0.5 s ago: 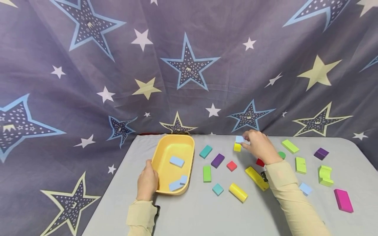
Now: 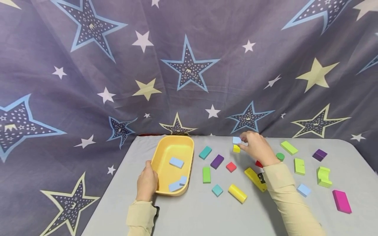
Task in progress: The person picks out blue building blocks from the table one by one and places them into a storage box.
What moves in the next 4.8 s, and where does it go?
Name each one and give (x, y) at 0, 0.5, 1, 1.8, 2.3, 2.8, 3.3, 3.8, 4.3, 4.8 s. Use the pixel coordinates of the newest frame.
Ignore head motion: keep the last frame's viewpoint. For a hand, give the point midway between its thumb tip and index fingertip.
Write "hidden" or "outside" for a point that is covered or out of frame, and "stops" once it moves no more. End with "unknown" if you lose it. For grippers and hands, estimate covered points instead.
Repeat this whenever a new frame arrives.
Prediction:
light blue square block: (237, 140) (233, 141) (229, 141) (224, 143) (222, 144) (220, 145) (218, 146) (214, 147) (210, 148) (206, 150)
right hand: (234, 142) (231, 142) (227, 142) (222, 144) (220, 145) (218, 146) (216, 147) (212, 148) (208, 149) (203, 151)

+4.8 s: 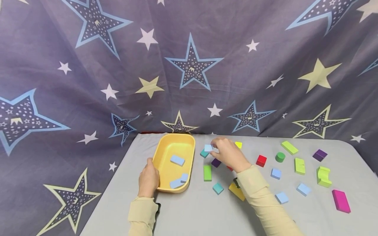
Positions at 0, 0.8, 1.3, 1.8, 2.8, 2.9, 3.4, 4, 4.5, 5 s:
light blue square block: (208, 148) (200, 152) (196, 153) (190, 154) (180, 161) (179, 161) (176, 163) (173, 166) (170, 169) (168, 171)
right hand: (205, 149) (198, 152) (193, 153) (188, 154) (178, 161) (178, 162) (175, 163) (172, 167) (168, 170) (167, 172)

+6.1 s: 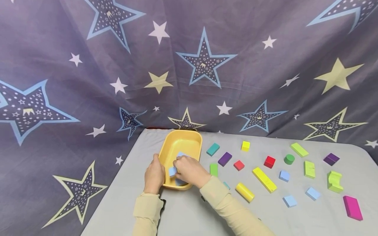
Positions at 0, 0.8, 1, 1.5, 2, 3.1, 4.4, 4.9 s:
light blue square block: (172, 172) (175, 176) (175, 177) (176, 178) stops
right hand: (171, 173) (173, 175) (173, 175) (175, 176) (175, 177) (177, 177) (181, 176) (182, 174)

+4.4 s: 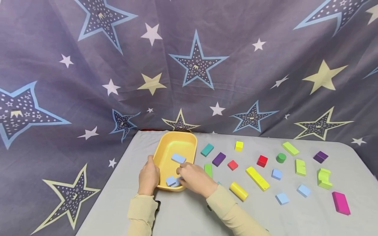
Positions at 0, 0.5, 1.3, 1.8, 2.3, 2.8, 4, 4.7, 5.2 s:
right hand: (175, 177) (177, 175) (180, 172) (183, 173) (186, 172) (189, 172) (198, 172) (203, 173) (206, 173)

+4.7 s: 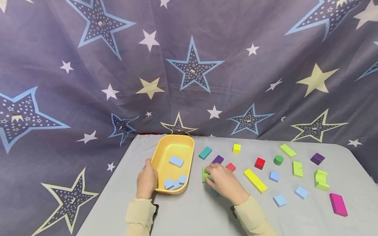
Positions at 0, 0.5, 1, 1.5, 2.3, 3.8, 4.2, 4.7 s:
right hand: (201, 176) (203, 175) (209, 174) (211, 174) (218, 174) (233, 173) (239, 172) (245, 170)

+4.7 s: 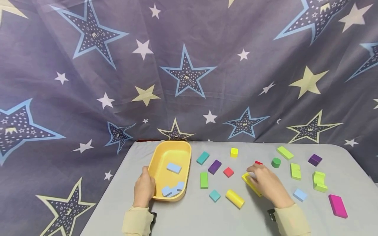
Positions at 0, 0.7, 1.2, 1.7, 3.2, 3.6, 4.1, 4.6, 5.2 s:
light blue cube block: hidden hidden hidden hidden (272, 177) (273, 177) (272, 176) (271, 175) (265, 173)
right hand: (242, 174) (249, 178) (250, 175) (253, 174) (264, 177) (265, 178) (264, 176) (262, 176) (257, 174)

